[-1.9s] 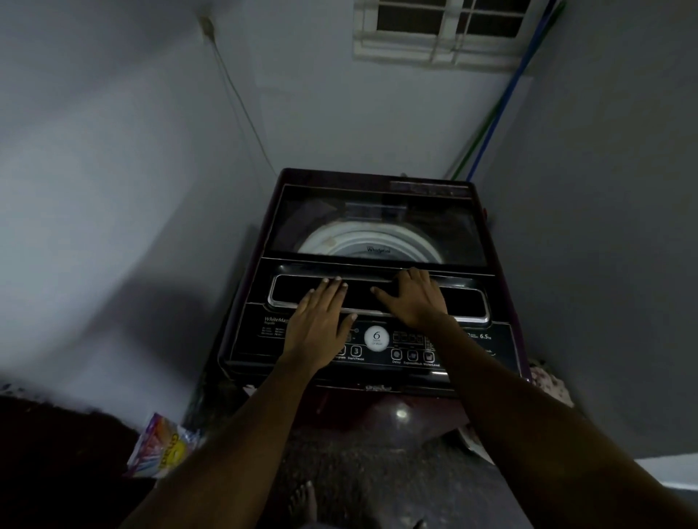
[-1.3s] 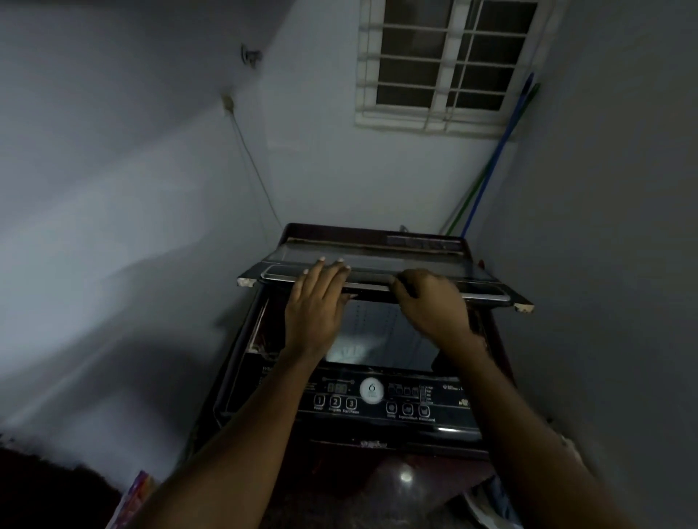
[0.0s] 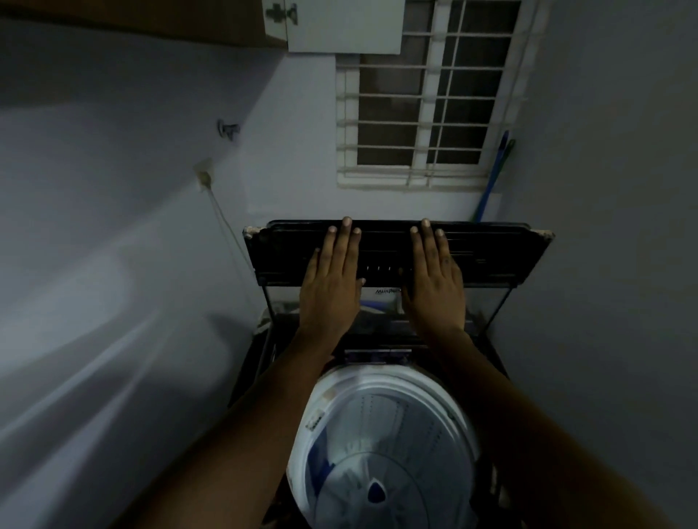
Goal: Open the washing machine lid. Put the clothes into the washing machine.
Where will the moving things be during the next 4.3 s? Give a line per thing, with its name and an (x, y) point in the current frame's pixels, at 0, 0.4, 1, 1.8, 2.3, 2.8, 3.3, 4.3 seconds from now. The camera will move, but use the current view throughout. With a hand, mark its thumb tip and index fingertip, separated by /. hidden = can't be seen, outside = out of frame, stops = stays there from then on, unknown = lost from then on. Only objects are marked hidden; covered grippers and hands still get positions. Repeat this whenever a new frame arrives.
black-framed glass washing machine lid: (384, 297) (385, 275) (382, 269) (393, 272) stops
left hand: (363, 279)/(347, 231) (350, 251)/(348, 205) (352, 241)/(347, 197) (367, 302)/(363, 267) (398, 414)/(388, 375) outside/(465, 515) outside outside
right hand: (408, 272)/(421, 232) (400, 242)/(409, 201) (392, 227)/(399, 193) (408, 290)/(413, 267) (437, 399)/(437, 371) outside/(533, 516) outside outside

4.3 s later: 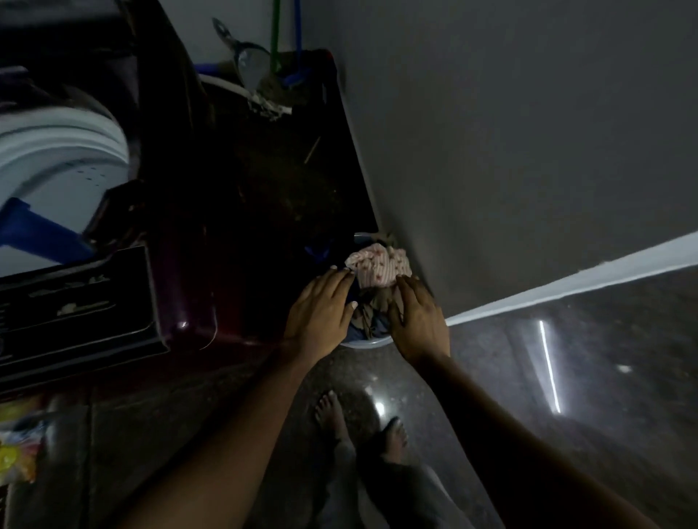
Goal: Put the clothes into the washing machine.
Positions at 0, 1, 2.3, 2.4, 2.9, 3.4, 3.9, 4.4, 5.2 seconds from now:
pink striped floral garment: (377, 264) (369, 263) (405, 167) (409, 158) (294, 146) (188, 140) (114, 77) outside (35, 189)
left hand: (353, 300)/(347, 276) (349, 278)/(344, 259) (366, 131)/(385, 105) (356, 111)/(382, 78) (114, 86)/(131, 13) (155, 135)/(114, 51) outside outside outside
right hand: (393, 305)/(401, 280) (387, 269)/(383, 264) (469, 158)/(470, 145) (450, 208)/(458, 166) (369, 166)/(358, 140) (140, 101)/(93, 26) (129, 201)/(135, 161) outside outside

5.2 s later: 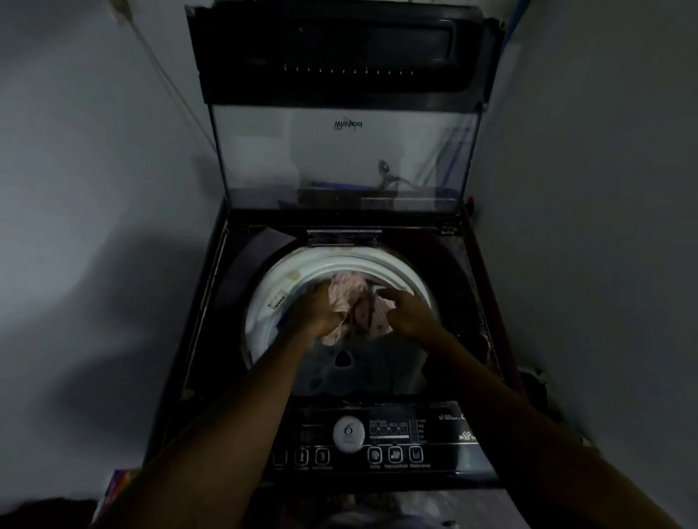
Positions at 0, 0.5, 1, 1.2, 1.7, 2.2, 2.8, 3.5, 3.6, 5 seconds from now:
pink striped floral garment: (357, 307) (351, 347) stops
beige garment: (550, 451) (550, 451) (550, 451) (550, 451) (550, 451) (550, 451) (553, 442) (645, 384) (651, 377) (385, 261)
left hand: (343, 313)/(329, 276) (363, 318)/(359, 292) (456, 338)/(452, 312) (531, 359)/(518, 334) (622, 415)/(609, 386) (600, 450)/(591, 415) (548, 460)/(539, 422) (687, 393)/(688, 375) (693, 373)/outside (365, 258)/(364, 228)
right hand: (386, 313)/(377, 292) (408, 325)/(399, 304) (509, 338)/(485, 317) (580, 359)/(557, 333) (658, 429)/(637, 399) (634, 465)/(627, 435) (576, 450)/(566, 436) outside outside (417, 316)/(428, 262)

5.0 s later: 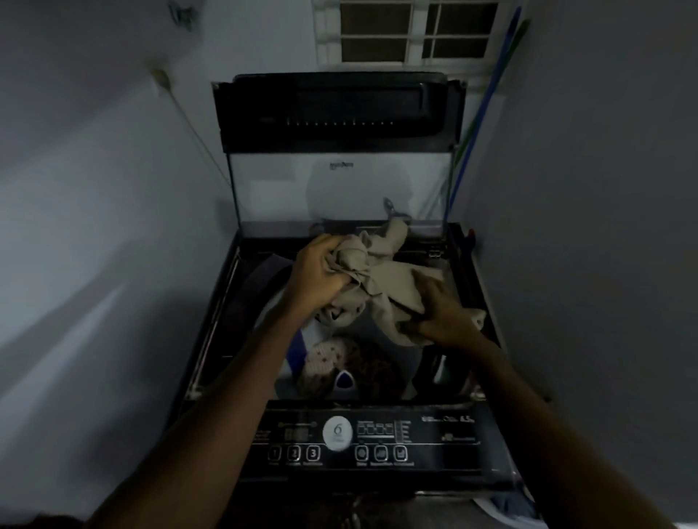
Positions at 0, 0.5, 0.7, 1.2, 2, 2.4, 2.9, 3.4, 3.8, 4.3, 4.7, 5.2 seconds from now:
beige garment: (382, 284) (357, 360) (374, 371) (374, 371) hidden hidden hidden hidden hidden hidden hidden hidden
shiny royal blue garment: (506, 442) (506, 442) (506, 442) (506, 442) (506, 442) (506, 442) (506, 442) (507, 438) (545, 437) (583, 434) (634, 424) (693, 364)
left hand: (352, 272)/(351, 247) (325, 373)/(331, 334) (326, 354)/(329, 322) (375, 344)/(374, 313) (586, 424)/(566, 384) (598, 450)/(583, 415) (535, 450)/(523, 427) (503, 438)/(496, 428) (539, 442)/(545, 435) (565, 451)/(548, 426) (640, 480)/(590, 399) (636, 361)/(657, 340)
right hand: (402, 325)/(412, 278) (360, 353)/(361, 346) (364, 343)/(365, 335) (416, 336)/(406, 322) (618, 433)/(606, 396) (645, 465)/(634, 438) (580, 472)/(572, 451) (550, 453)/(544, 441) (547, 451)/(548, 424) (598, 456)/(589, 437) (666, 443)/(655, 419) outside

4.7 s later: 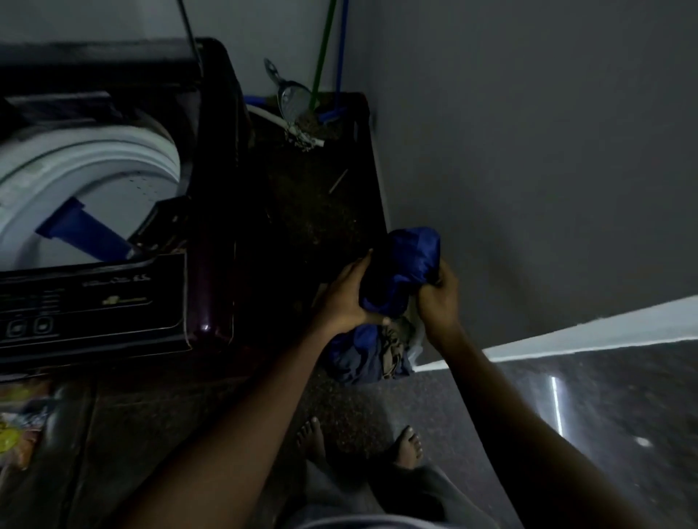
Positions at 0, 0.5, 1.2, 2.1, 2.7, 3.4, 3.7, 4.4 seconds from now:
shiny royal blue garment: (400, 269) (424, 190) (371, 159) (378, 64) (312, 114) (79, 110) (9, 128) (139, 248)
left hand: (391, 321)/(368, 251) (368, 193)/(395, 164) (283, 142)/(289, 99) (378, 71)/(331, 52) (232, 114)/(184, 59) (10, 105)/outside outside (80, 201)/(97, 178)
right hand: (418, 283)/(410, 260) (423, 220)/(439, 185) (430, 178)/(423, 172) (373, 246)/(434, 157) (390, 90)/(401, 50) (57, 98)/(18, 46) outside (103, 194)/(118, 187)

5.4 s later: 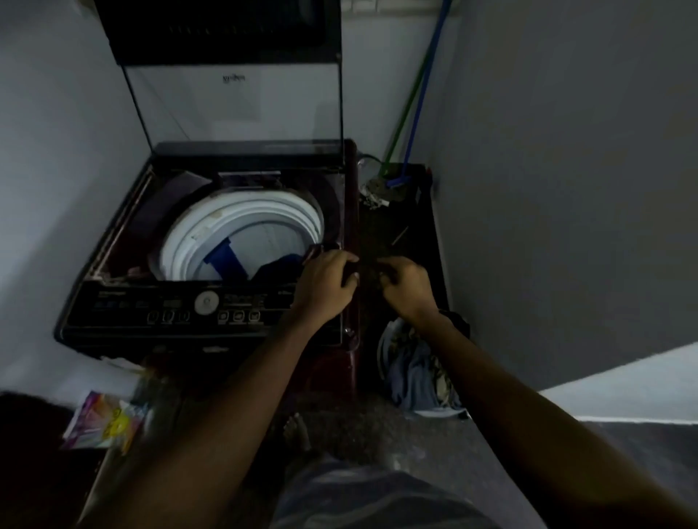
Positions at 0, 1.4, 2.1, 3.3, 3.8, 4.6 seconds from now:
gray-blue pinstriped garment: (412, 376) (422, 375) (436, 345) (473, 293) (465, 275) (440, 219)
left hand: (354, 273)/(354, 260) (418, 362)/(415, 357) (426, 347)/(427, 339) (468, 233)/(462, 216) (494, 251)/(480, 203) (411, 173)/(398, 162)
right hand: (386, 277)/(378, 261) (441, 379)/(440, 364) (448, 344)/(440, 342) (535, 256)/(553, 255) (512, 186)/(518, 178) (497, 258)/(486, 257)

